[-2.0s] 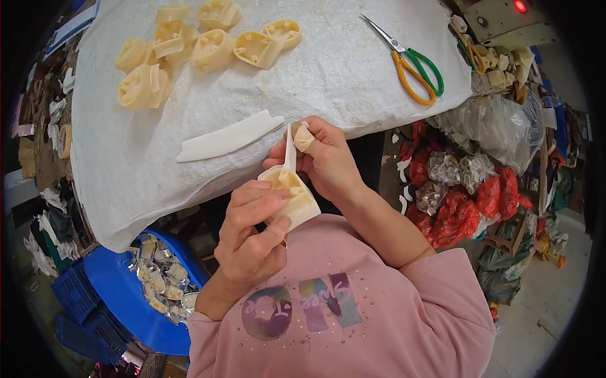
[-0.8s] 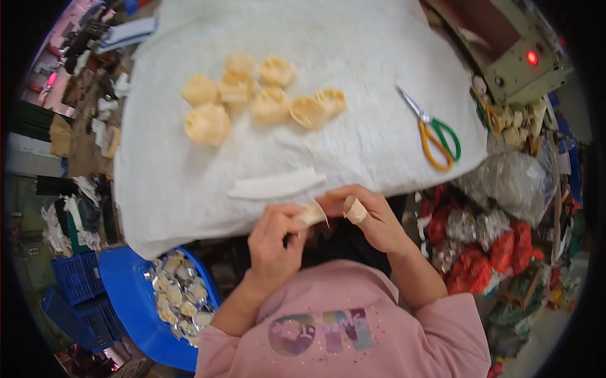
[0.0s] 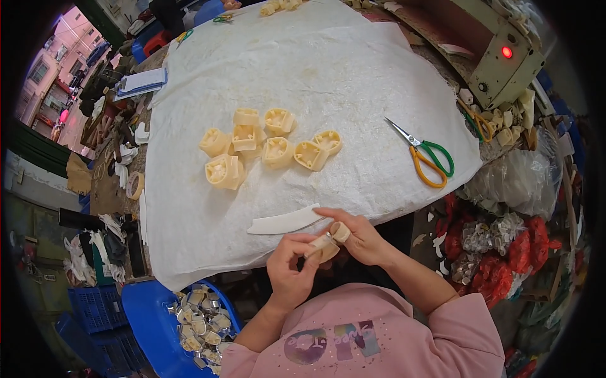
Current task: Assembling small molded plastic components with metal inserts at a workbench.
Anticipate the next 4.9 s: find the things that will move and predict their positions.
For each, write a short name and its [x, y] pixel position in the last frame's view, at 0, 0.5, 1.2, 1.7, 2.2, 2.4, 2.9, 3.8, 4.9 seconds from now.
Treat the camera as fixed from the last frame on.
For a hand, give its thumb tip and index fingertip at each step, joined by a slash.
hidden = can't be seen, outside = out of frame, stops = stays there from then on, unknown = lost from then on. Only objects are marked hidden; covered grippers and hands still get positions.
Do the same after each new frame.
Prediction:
cream plastic heel block: [324, 249] [330, 246] [322, 233] [328, 247] [323, 248] [322, 250] [336, 260] [322, 249] [320, 236]
silver strip with white backing: [325, 238] [328, 230] [322, 221] [318, 229] [313, 232] [312, 232] [325, 246] [318, 231] [319, 231]
left hand: [321, 252]/[315, 251] [326, 244]/[318, 240] [324, 251]/[314, 244] [310, 239]/[324, 208] [307, 235]/[318, 214] [308, 237]/[314, 215] [312, 243]/[320, 210] [300, 232]/[310, 222] [329, 268]/[298, 205]
right hand: [327, 234]/[314, 214] [333, 238]/[330, 228] [337, 236]/[326, 206] [337, 260]/[331, 216] [331, 266]/[325, 222] [327, 264]/[320, 225] [325, 239]/[317, 242] [325, 236]/[313, 226] [320, 248]/[324, 223]

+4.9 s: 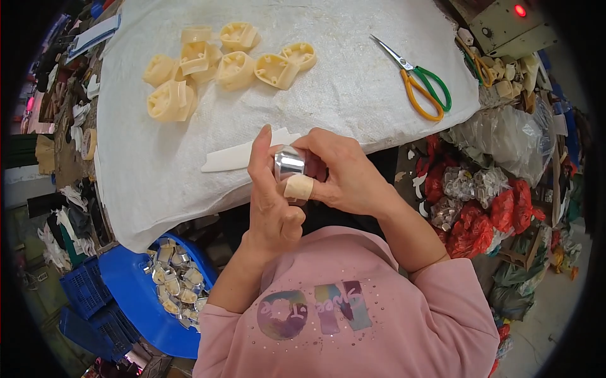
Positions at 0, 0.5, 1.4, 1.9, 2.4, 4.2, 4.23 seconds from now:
cream plastic heel block: [291, 168] [296, 177] [299, 173] [291, 168] [267, 162] [285, 164] [286, 164]
silver strip with white backing: [289, 162] [295, 153] [300, 142] [298, 142] [242, 158] [262, 179] [263, 179]
green and orange scissors: [412, 72] [412, 72] [412, 72] [412, 72] [412, 72] [363, 204] [363, 204]
left hand: [303, 214]/[260, 129] [301, 191]/[286, 149] [305, 175]/[286, 138] [304, 176]/[287, 145] [262, 180]/[266, 127] [306, 191]/[276, 139] [306, 191]/[276, 140]
right hand: [291, 185]/[295, 152] [310, 140]/[301, 149] [307, 149]/[295, 136] [295, 174]/[288, 133] [331, 153]/[324, 119] [369, 236]/[351, 204] [369, 235]/[351, 204]

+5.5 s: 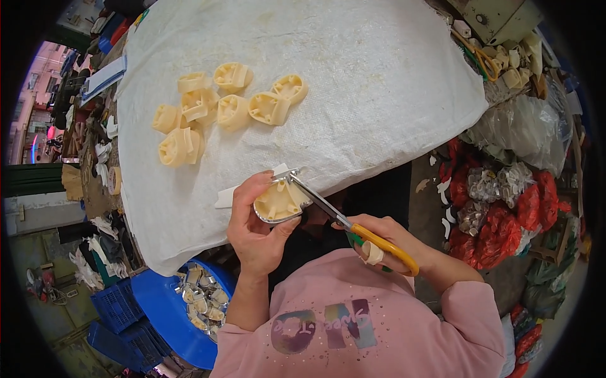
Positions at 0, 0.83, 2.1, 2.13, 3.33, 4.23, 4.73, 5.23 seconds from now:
cream plastic heel block: [280, 200] [281, 194] [275, 198] [275, 198] [293, 183] [344, 166] stops
silver strip with white backing: [261, 217] [264, 212] [254, 209] [254, 209] [272, 196] [329, 182] stops
green and orange scissors: [348, 226] [350, 224] [370, 213] [371, 213] [415, 136] [394, 80] [404, 88] [395, 95]
left hand: [304, 218]/[269, 182] [301, 213]/[265, 176] [293, 222]/[270, 174] [293, 222]/[270, 174] [307, 204]/[284, 162] [342, 183]/[342, 149] stops
right hand: [354, 256]/[336, 223] [355, 258]/[338, 223] [386, 225]/[376, 202] [387, 224]/[378, 202] [424, 162]/[416, 127] [383, 104]/[364, 69] [387, 109]/[366, 72] [379, 119]/[358, 85]

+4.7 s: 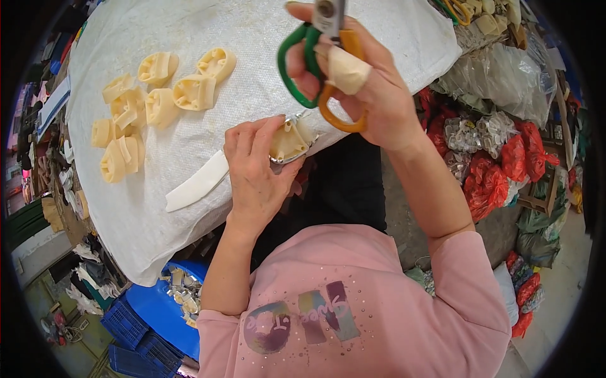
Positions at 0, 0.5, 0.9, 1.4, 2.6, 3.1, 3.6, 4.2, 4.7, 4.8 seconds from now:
cream plastic heel block: [289, 140] [290, 139] [286, 138] [271, 136] [268, 128] [263, 128] [271, 126] [186, 323] hidden hidden
silver strip with white backing: [276, 162] [277, 160] [273, 159] [253, 157] [252, 148] [250, 145] [259, 152] [189, 329] hidden hidden
green and orange scissors: [328, 28] [321, 39] [320, 56] [366, 49] [383, 30] [322, 39] [342, 17] [346, 28] stops
silver strip with white backing: [204, 181] [204, 181] [204, 181] [204, 181] [204, 181] [204, 181] [204, 181] [204, 181] [188, 186] [188, 186]
left hand: [291, 157]/[281, 119] [292, 157]/[282, 119] [290, 157]/[278, 118] [277, 160]/[254, 119] [267, 156]/[254, 110] [268, 154]/[253, 108] [269, 148]/[250, 112] [187, 318]/[173, 328] [186, 253]/[171, 250] [190, 241]/[175, 241]
right hand: [317, 62]/[286, 24] [309, 78]/[280, 42] [316, 77]/[294, 40] [354, 66]/[335, 39] [358, 56]/[342, 11] [310, 58]/[295, 30] [322, 44]/[325, 10] [280, 88]/[260, 68] [209, 184]/[199, 181] [209, 184]/[201, 183]

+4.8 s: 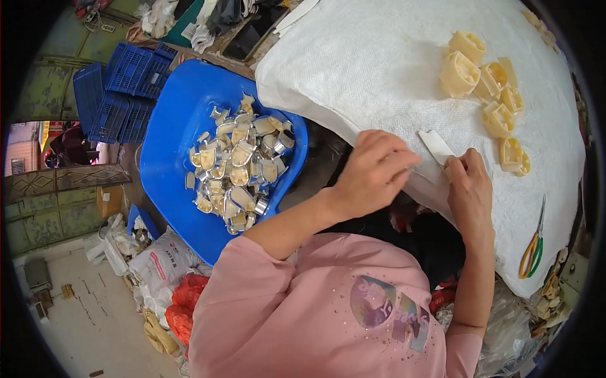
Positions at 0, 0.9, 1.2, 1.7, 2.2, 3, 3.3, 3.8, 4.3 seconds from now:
silver strip with white backing: [438, 149] [543, 191] [473, 175] [456, 157] [454, 159] [462, 169] [470, 181] [469, 187] [466, 185]
cream plastic heel block: [510, 154] [510, 154] [510, 154] [506, 149] [511, 206] [497, 226] [488, 229] [486, 222] [476, 212]
left hand: [402, 169]/[414, 160] [432, 183]/[451, 171] [475, 206]/[476, 191] [443, 141]/[463, 146] [444, 149]/[459, 151] [460, 169]/[477, 171] [464, 182]/[482, 182] [464, 187]/[482, 183] [462, 185]/[471, 177]
right hand: [452, 176]/[452, 169] [535, 202]/[539, 197] [474, 210]/[485, 206] [505, 173]/[511, 144] [507, 218]/[519, 199] [483, 223]/[515, 222] [483, 227]/[503, 225] [474, 224]/[501, 220] [462, 223]/[491, 208]

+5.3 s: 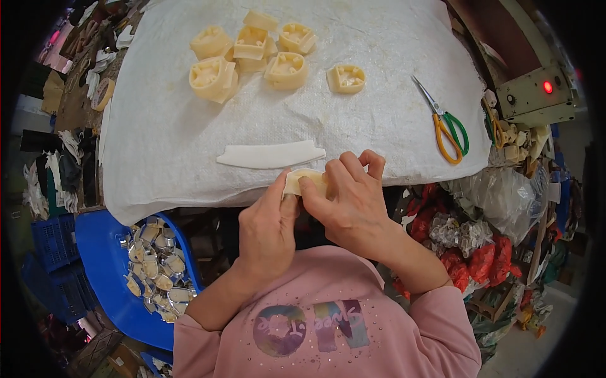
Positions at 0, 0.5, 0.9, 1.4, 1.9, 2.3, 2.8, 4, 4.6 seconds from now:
silver strip with white backing: [291, 177] [293, 191] [295, 191] [306, 194] [306, 207] [295, 191] [306, 165] [320, 192] [334, 205]
cream plastic heel block: [306, 182] [309, 198] [311, 201] [321, 198] [319, 217] [309, 199] [289, 191] [308, 208] [319, 212]
left hand: [289, 195]/[288, 171] [287, 199]/[317, 183] [303, 204]/[319, 187] [302, 208]/[300, 194] [312, 205]/[301, 211] [313, 214]/[304, 209] [285, 200]/[278, 202] [304, 225]/[301, 232] [306, 221]/[306, 225]
right hand: [324, 203]/[304, 187] [319, 217]/[303, 205] [325, 215]/[308, 205] [332, 207]/[317, 191] [339, 220]/[308, 208] [329, 212]/[310, 201] [348, 204]/[354, 177] [349, 204]/[333, 195] [344, 210]/[318, 180]

